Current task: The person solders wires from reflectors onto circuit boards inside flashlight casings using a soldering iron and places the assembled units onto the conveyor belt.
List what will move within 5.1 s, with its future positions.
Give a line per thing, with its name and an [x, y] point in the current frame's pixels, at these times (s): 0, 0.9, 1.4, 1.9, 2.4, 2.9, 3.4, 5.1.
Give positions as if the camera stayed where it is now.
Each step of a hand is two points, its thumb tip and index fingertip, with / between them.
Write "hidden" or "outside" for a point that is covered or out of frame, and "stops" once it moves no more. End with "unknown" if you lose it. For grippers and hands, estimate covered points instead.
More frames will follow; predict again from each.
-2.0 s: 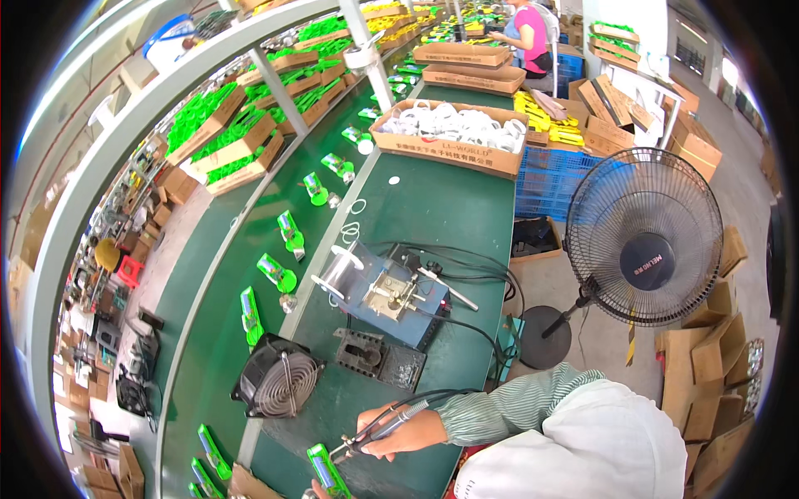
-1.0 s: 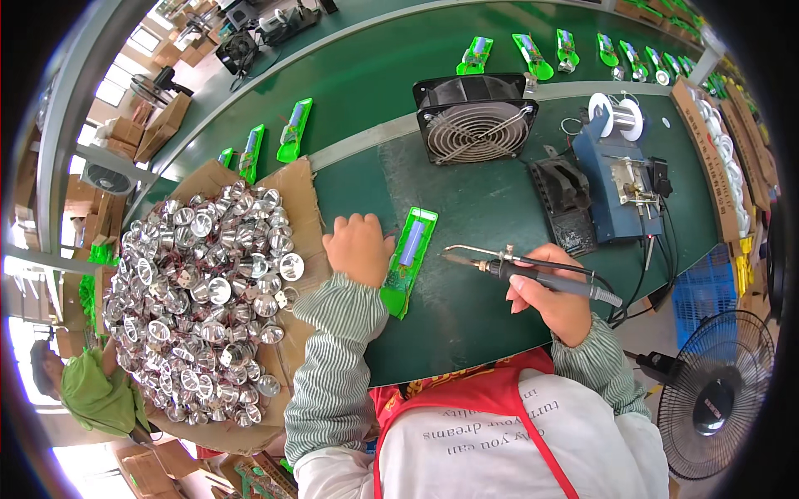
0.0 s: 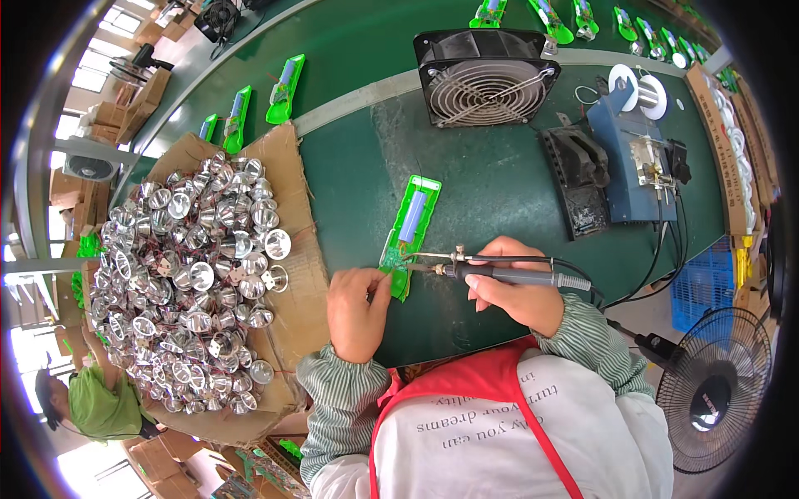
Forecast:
grey soldering iron: [509, 274] [511, 269] [496, 267] [503, 267] [510, 266] [534, 255] [542, 238] [542, 256]
green flashlight casing: [409, 235] [409, 235] [409, 235] [409, 235] [409, 235] [409, 235] [369, 123] [470, 15]
left hand: [387, 282]/[382, 283] [386, 283]/[382, 285] [382, 272]/[376, 273] [384, 274]/[379, 275] [385, 273]/[380, 274] [405, 299]/[386, 282] [365, 173]/[349, 153] [285, 301]/[281, 279]

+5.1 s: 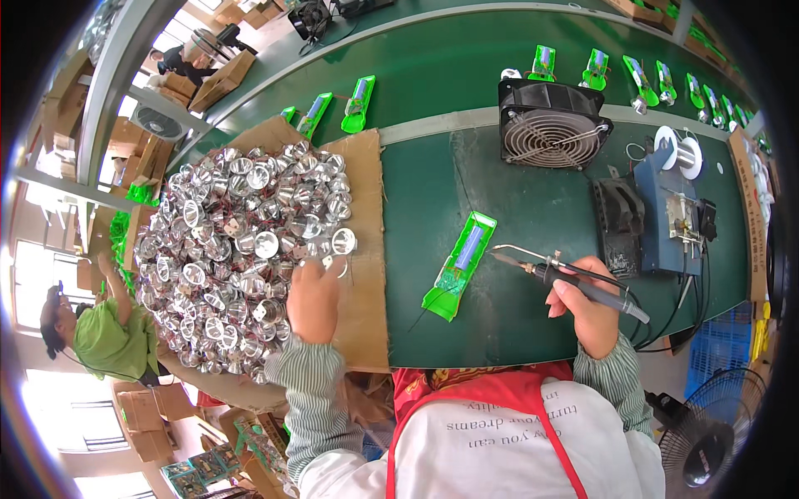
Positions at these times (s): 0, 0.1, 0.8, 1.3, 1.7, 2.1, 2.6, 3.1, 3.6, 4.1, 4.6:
grey soldering iron: [577, 286] [570, 289] [559, 302] [544, 301] [533, 298] [531, 296] [550, 298] [540, 301] [536, 301] [565, 293] [579, 277]
green flashlight casing: [459, 266] [459, 266] [459, 266] [459, 266] [459, 266] [459, 266] [459, 266] [459, 266] [459, 266] [459, 266] [451, 244]
silver reflector with wires: [342, 241] [340, 245] hidden hidden [412, 308] [412, 308] [412, 308] hidden hidden hidden hidden
left hand: [339, 286]/[341, 266] [344, 278]/[348, 266] [423, 291]/[422, 290] unknown
right hand: [561, 285]/[565, 276] [553, 290]/[558, 281] [533, 306]/[535, 296] [518, 304]/[520, 297] [509, 301]/[512, 294] [507, 301]/[510, 295] [524, 301]/[527, 292] [514, 307]/[517, 297] [512, 306]/[515, 297] [537, 296]/[540, 287] [566, 279]/[569, 268]

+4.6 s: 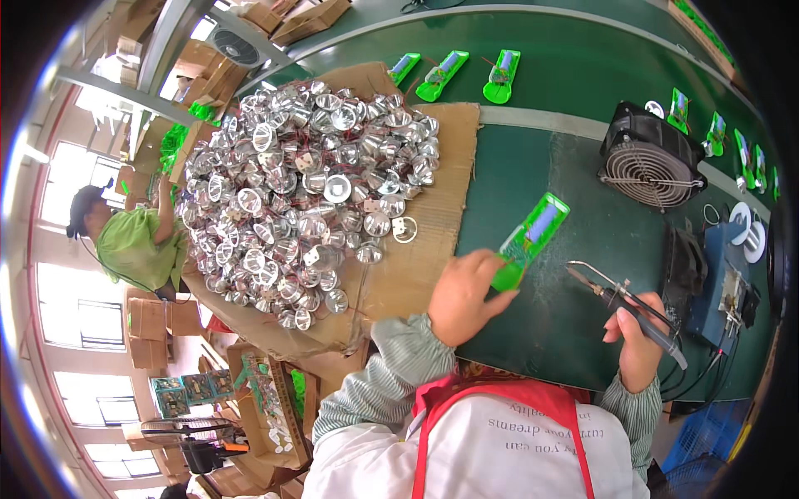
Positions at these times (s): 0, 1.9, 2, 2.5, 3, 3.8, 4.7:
grey soldering iron: [634, 314] hidden hidden [624, 326] [618, 323] [598, 309] [601, 311]
green flashlight casing: [529, 242] [652, 102] stops
silver reflector with wires: [403, 230] [404, 228] [408, 230] [428, 258] [450, 290] hidden hidden
left hand: [509, 293]/[502, 260] [412, 232]/[392, 224] [414, 237]/[398, 230] [423, 255]/[415, 245] [461, 268]/[460, 266] [491, 283]/[488, 280] [496, 282]/[490, 280]

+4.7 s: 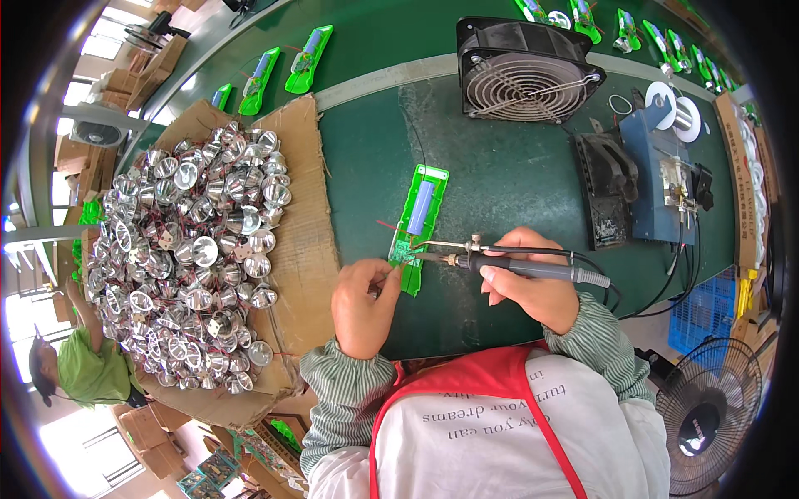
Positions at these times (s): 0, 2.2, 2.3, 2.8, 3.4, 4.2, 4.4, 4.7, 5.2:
grey soldering iron: [522, 267] [552, 243] [556, 239] [553, 232] [563, 250] [565, 278] [553, 278] stops
green flashlight casing: [418, 227] [415, 73] [486, 21] [541, 12] stops
green flashlight casing: [308, 59] [308, 59] [308, 59] [313, 62] [359, 129] [414, 213] stops
left hand: [395, 275]/[389, 274] [378, 106]/[373, 85] [417, 73]/[417, 50] [320, 84]/[308, 51] [371, 172]/[348, 141] [264, 209]/[259, 204] [248, 206]/[238, 196] [245, 185]/[235, 183] [287, 245]/[280, 235]
right hand: [490, 273]/[492, 264] [524, 242]/[522, 240] [528, 235]/[527, 233] [526, 226]/[523, 225] [534, 246]/[530, 241] [533, 276]/[536, 264] [518, 283]/[518, 268] [520, 279]/[518, 274] [515, 282]/[512, 274]

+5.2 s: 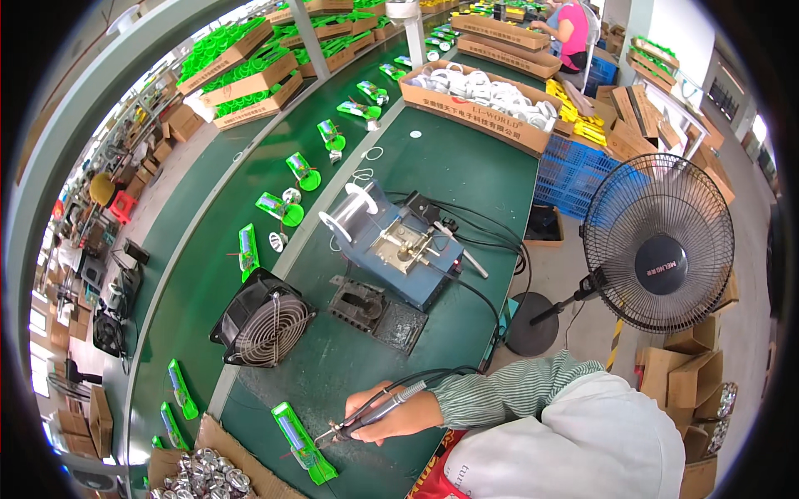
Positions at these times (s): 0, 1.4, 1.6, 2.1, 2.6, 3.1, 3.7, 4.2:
grey soldering iron: [383, 409] [348, 422] [348, 421] [358, 411] [352, 416] [348, 423] [347, 417] [360, 399]
left hand: outside [318, 467]/[317, 470] [318, 467]/[317, 470] [321, 481]/[315, 479] [318, 477]/[312, 476] [321, 471]/[319, 473] [320, 471]/[318, 472] [331, 470]/[307, 467]
right hand: [357, 438]/[359, 432] [340, 442]/[339, 434] [340, 441]/[338, 433] [348, 432]/[345, 424] [342, 435]/[339, 427] [338, 441]/[334, 433] [336, 436]/[335, 428] [350, 414]/[344, 404]

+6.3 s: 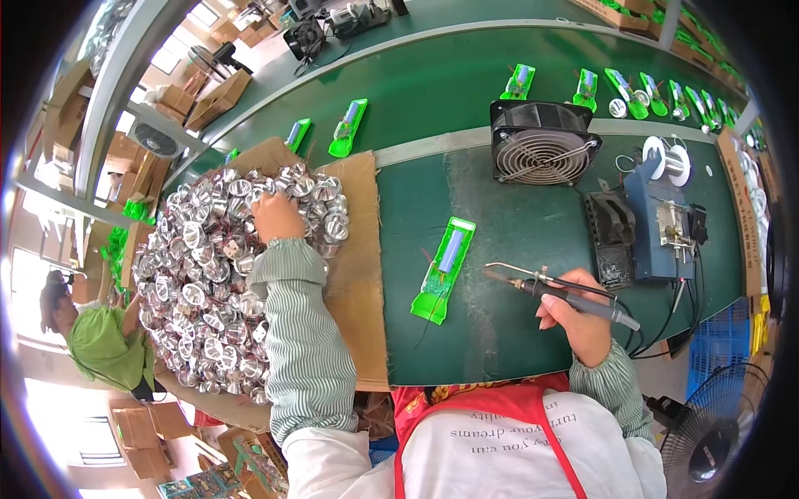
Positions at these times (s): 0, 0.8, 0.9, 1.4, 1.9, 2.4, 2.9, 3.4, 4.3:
grey soldering iron: [572, 299] [556, 296] [547, 298] [525, 295] [521, 294] [542, 297] [536, 299] [525, 300] [563, 291]
silver reflector with wires: [265, 191] [398, 323] [407, 321] [407, 317] [406, 312] [406, 308] [407, 312] hidden hidden
left hand: [291, 203]/[285, 200] [404, 288]/[403, 286] [415, 294]/[413, 293] [427, 298]/[424, 295] [427, 297]/[423, 295] [421, 301]/[420, 293] [425, 304]/[422, 301] [428, 304]/[425, 302] [434, 310]/[424, 290]
right hand: [550, 299]/[555, 289] [530, 299]/[533, 291] [520, 302]/[522, 293] [498, 301]/[499, 294] [495, 301]/[498, 293] [515, 300]/[518, 292] [509, 304]/[512, 297] [501, 306]/[503, 299] [537, 291]/[541, 284]

